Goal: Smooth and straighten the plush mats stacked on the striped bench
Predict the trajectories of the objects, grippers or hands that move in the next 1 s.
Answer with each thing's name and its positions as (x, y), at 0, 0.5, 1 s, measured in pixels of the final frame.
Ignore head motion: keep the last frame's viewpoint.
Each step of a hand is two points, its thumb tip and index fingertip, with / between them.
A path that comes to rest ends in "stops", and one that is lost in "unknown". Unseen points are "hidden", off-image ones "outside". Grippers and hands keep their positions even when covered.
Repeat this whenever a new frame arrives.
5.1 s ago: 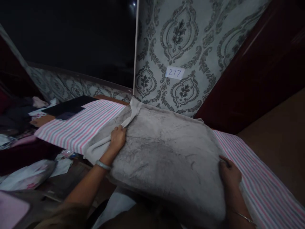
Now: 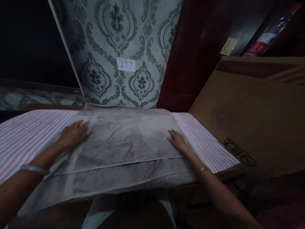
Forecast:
left hand: (87, 129)/(85, 123) (71, 173)/(76, 156) (54, 171)/(70, 160)
right hand: (169, 136)/(168, 130) (176, 160)/(174, 147) (183, 159)/(175, 153)

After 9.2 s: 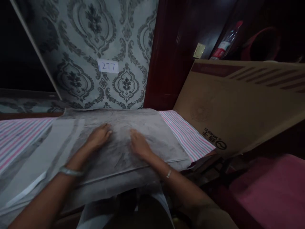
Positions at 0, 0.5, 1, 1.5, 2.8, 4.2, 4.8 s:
right hand: (132, 142)/(128, 132) (165, 130)/(165, 125) (133, 132)/(131, 128) (140, 122)/(140, 116) (129, 130)/(130, 124) (149, 133)/(150, 127) (141, 146)/(139, 137)

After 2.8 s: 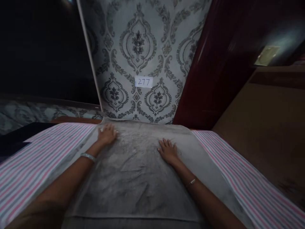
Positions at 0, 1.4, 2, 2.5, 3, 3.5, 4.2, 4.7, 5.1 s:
left hand: (119, 134)/(117, 129) (137, 139)/(136, 133) (91, 153)/(91, 145) (100, 167)/(101, 155) (122, 175)/(120, 159) (125, 181)/(119, 162) (118, 188)/(116, 166) (106, 195)/(105, 168) (106, 195)/(104, 167)
right hand: (157, 148)/(158, 141) (182, 159)/(182, 150) (172, 176)/(170, 161) (163, 181)/(161, 165) (160, 197)/(155, 178) (132, 162)/(130, 152) (128, 141)/(127, 135) (111, 143)/(108, 138) (118, 135)/(118, 129)

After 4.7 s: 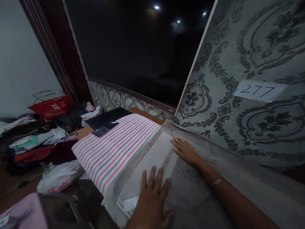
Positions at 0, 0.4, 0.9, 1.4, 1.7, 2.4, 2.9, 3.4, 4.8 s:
left hand: (171, 219)/(173, 181) (172, 218)/(172, 180) (179, 206)/(174, 177) (194, 154)/(189, 144) (193, 152)/(189, 143) (228, 209)/(225, 186) (228, 213)/(224, 188) (199, 210)/(198, 187) unknown
right hand: (174, 149)/(170, 141) (182, 143)/(182, 135) (186, 161)/(185, 150) (230, 168)/(228, 158) outside outside/(257, 212) unknown

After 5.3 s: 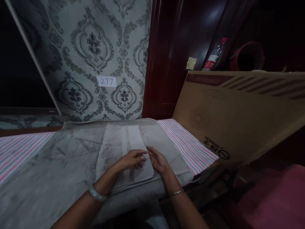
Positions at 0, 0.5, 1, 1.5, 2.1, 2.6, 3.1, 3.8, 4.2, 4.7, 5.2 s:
gray plush mat with pale strips: (125, 156) (125, 158) (137, 154) (140, 156) (144, 153) (145, 152) (145, 151) (147, 150) (147, 149) (144, 151) (144, 151)
left hand: (146, 157)/(149, 153) (95, 146)/(97, 144) (96, 147)/(97, 146) (96, 147)/(98, 146) (98, 146)/(98, 146) (98, 147)/(98, 146) (97, 147)/(99, 146) (125, 165)/(119, 147) (124, 180)/(132, 159) (126, 164)/(130, 157) (137, 156)/(134, 146)
right hand: (151, 146)/(144, 148) (140, 146)/(141, 135) (156, 138)/(154, 126) (159, 137)/(158, 130) (164, 137)/(161, 130) (173, 147)/(172, 139) (175, 149)/(175, 141) (175, 151)/(176, 145) (175, 151)/(175, 146) (166, 147)/(165, 140) (149, 141)/(149, 135)

